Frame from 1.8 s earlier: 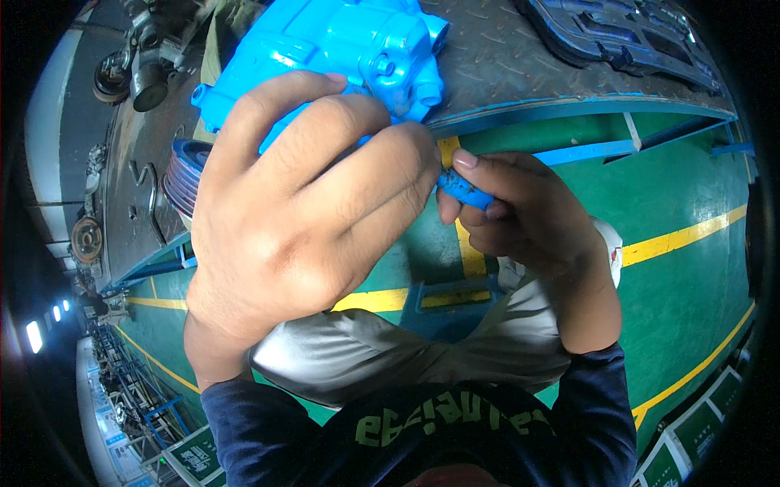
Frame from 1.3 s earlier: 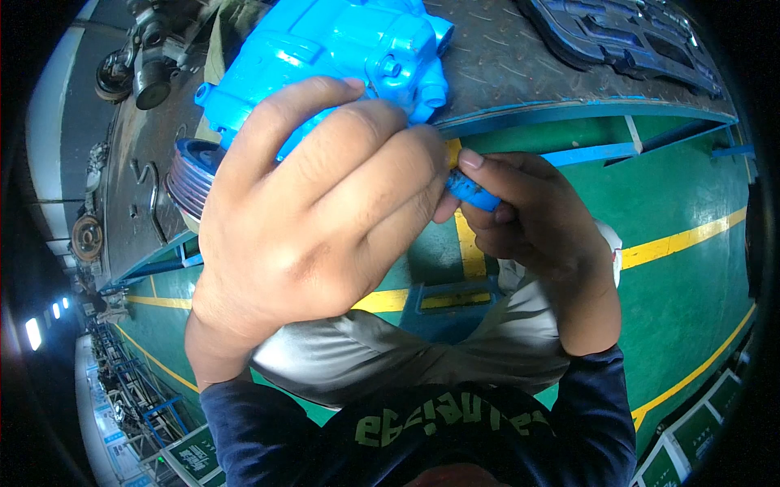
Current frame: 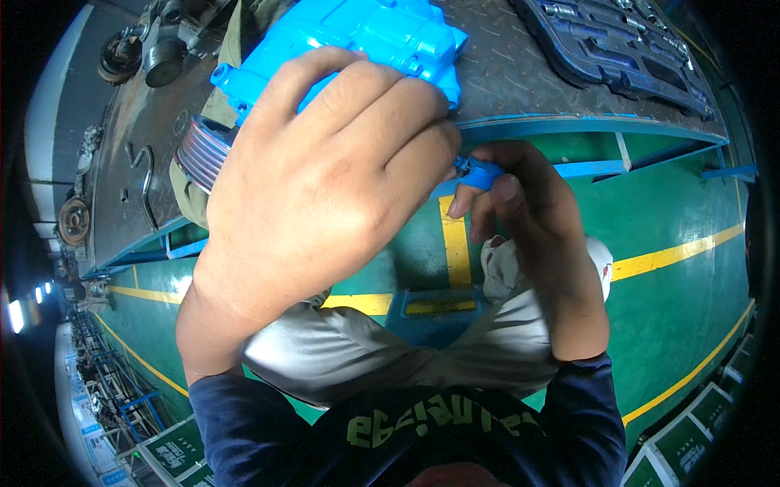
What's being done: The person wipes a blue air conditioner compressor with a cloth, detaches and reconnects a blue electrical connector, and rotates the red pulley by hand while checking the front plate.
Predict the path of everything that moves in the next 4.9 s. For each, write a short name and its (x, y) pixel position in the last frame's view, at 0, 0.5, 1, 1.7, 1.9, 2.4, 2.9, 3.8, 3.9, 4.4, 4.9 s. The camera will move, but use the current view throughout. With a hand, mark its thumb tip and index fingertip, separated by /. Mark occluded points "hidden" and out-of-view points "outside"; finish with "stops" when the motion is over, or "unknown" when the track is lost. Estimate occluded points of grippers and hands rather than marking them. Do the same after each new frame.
blue air conditioner compressor with red pulley: (329, 37) (314, 40) (321, 40) (313, 45) (302, 56) (305, 59) (321, 32) (333, 35) (334, 36) (301, 60) (317, 71)
small blue electrical connector: (479, 174) (484, 179) (481, 176) (486, 186) (487, 191) (487, 184) (476, 182) (476, 176) (476, 175) (468, 177) (471, 184)
left hand: (418, 164)/(432, 132) (424, 169)/(435, 138) (423, 175)/(437, 141) (419, 183)/(442, 154) (415, 185)/(442, 157) (422, 186)/(443, 161) (411, 164)/(442, 133) (402, 162)/(423, 133) (406, 163)/(423, 135) (425, 169)/(449, 147) (416, 179)/(425, 159)
right hand: (500, 181)/(465, 157) (497, 186)/(485, 159) (485, 187)/(482, 162) (467, 205)/(480, 164) (466, 202)/(479, 162) (477, 199)/(483, 158) (460, 209)/(485, 164) (480, 197)/(479, 162) (482, 194)/(474, 162) (489, 167)/(463, 163) (488, 162)/(465, 200)

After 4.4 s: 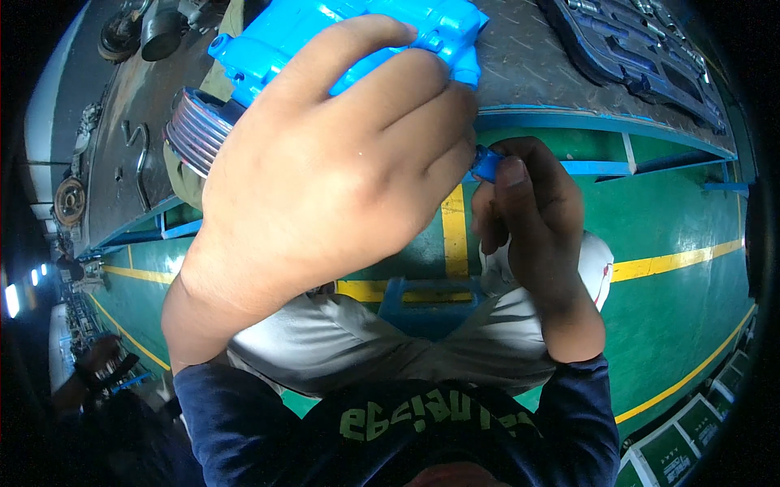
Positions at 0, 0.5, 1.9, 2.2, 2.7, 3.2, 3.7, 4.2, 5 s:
blue air conditioner compressor with red pulley: (311, 27) (327, 41) (348, 66) (343, 78) (357, 72) (345, 66) (331, 88) (376, 72) (315, 89)
small blue electrical connector: (486, 164) (488, 172) (513, 107) (513, 107) (513, 107) (513, 107) hidden hidden hidden
left hand: (440, 153)/(468, 131) (429, 163)/(440, 142) (257, 163)/(264, 61) (269, 145)/(258, 70) (225, 96)/(265, 53) (255, 98)/(281, 70) (315, 138)/(312, 102) (300, 119)/(305, 93) (331, 115)/(309, 4)
right hand: (508, 155)/(477, 150) (506, 150)/(477, 189) (447, 191)/(483, 131) (437, 198)/(479, 137) (434, 198)/(452, 192) (452, 206)/(480, 167) (359, 191)/(471, 66) (361, 236)/(363, 214) (311, 217)/(388, 77)

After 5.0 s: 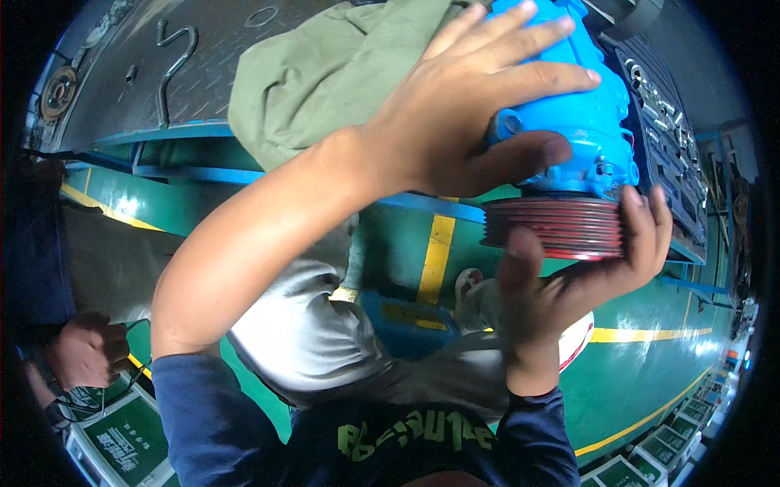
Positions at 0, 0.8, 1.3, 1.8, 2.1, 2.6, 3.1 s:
left hand: (553, 154)/(573, 55) (540, 143)/(563, 68) (549, 130)/(559, 62) (584, 119)/(591, 62) (495, 33)/(506, 7) (459, 93)/(455, 32) (475, 81)/(459, 22)
right hand: (498, 231)/(638, 179) (423, 247)/(442, 244) (589, 281)/(564, 216) (481, 268)/(637, 211) (486, 246)/(655, 224) (549, 251)/(689, 208) (595, 267)/(685, 196)

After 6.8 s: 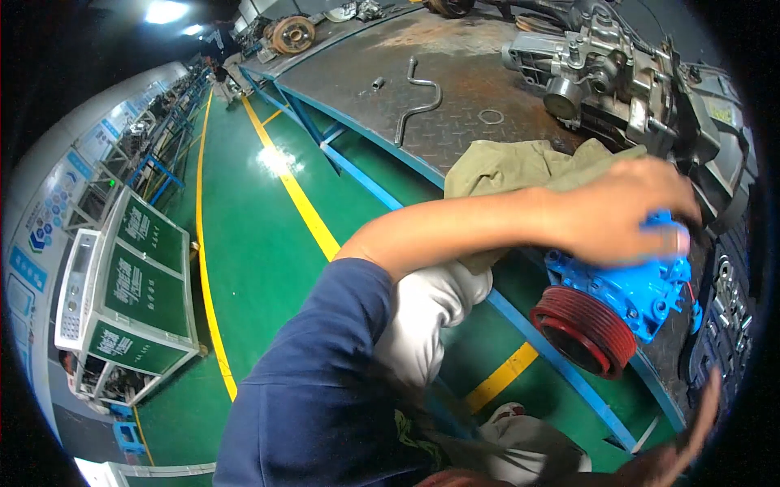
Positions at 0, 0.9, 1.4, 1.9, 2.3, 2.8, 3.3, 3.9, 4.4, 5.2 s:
blue air conditioner compressor with red pulley: (615, 290) (641, 258) (645, 250) (654, 272) (657, 236) (648, 238) (660, 241) (629, 218) (660, 242) (659, 236)
left hand: (670, 260)/(682, 224) (618, 391)/(654, 344) (618, 363)/(656, 333) (650, 329)/(677, 305) (663, 277)/(688, 229) (631, 179)/(639, 178) (625, 201)/(630, 186) (583, 167)/(595, 150) (611, 194)/(614, 178) (603, 184)/(610, 168)
right hand: (663, 420)/(696, 364) (637, 376)/(668, 351) (644, 361)/(671, 344) (671, 326)/(686, 314) (672, 299)/(687, 282) (685, 304)/(697, 277) (680, 315)/(691, 286) (658, 331)/(661, 280) (677, 317)/(691, 283) (649, 313)/(675, 296)

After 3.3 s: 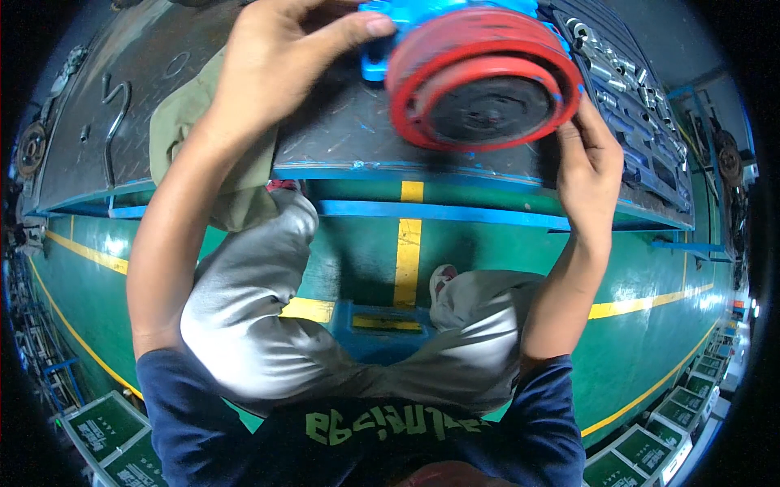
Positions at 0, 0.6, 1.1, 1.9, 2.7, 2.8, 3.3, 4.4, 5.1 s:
blue air conditioner compressor with red pulley: (473, 39) (402, 37) (475, 40) (468, 33) (490, 49) (499, 51) (503, 57) (472, 55) (505, 55)
left hand: (378, 19)/outside (297, 25)/outside (349, 24)/(350, 5) (331, 22)/outside (396, 118)/(378, 117) (403, 108)/(380, 109) (449, 66)/(393, 64) (389, 71)/(340, 80) (451, 81)/(399, 75)
right hand: (562, 114)/(558, 73) (543, 148)/(508, 87) (563, 120)/(559, 70) (519, 142)/(550, 100) (547, 125)/(561, 145) (549, 134)/(560, 154) (545, 129)/(556, 137) (540, 134)/(555, 143) (543, 146)/(555, 159)

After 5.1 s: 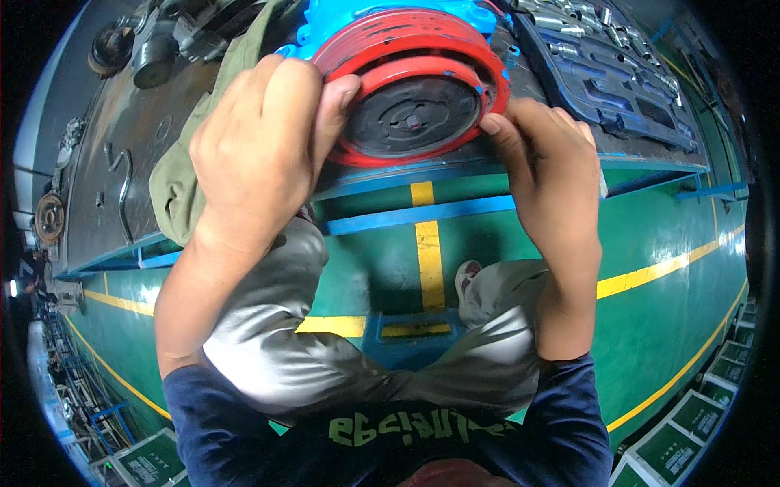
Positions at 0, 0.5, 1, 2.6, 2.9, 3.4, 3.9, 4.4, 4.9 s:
blue air conditioner compressor with red pulley: (402, 44) (329, 55) (394, 38) (415, 90) (396, 92) (397, 97) (398, 98) (410, 100) (360, 111)
left hand: (355, 91)/(302, 105) (294, 136)/(275, 144) (376, 101)/(334, 103) (377, 205)/(375, 132) (314, 202)/(309, 181) (341, 250)/(325, 234) (319, 230)/(297, 236) (340, 249)/(318, 251) (373, 259)/(355, 252)
right hand: (484, 120)/(507, 130) (436, 113)/(437, 88) (515, 113)/(527, 102) (461, 222)/(479, 180) (437, 222)/(437, 220) (490, 188)/(505, 184) (435, 236)/(430, 232) (519, 198)/(513, 170) (408, 227)/(507, 120)

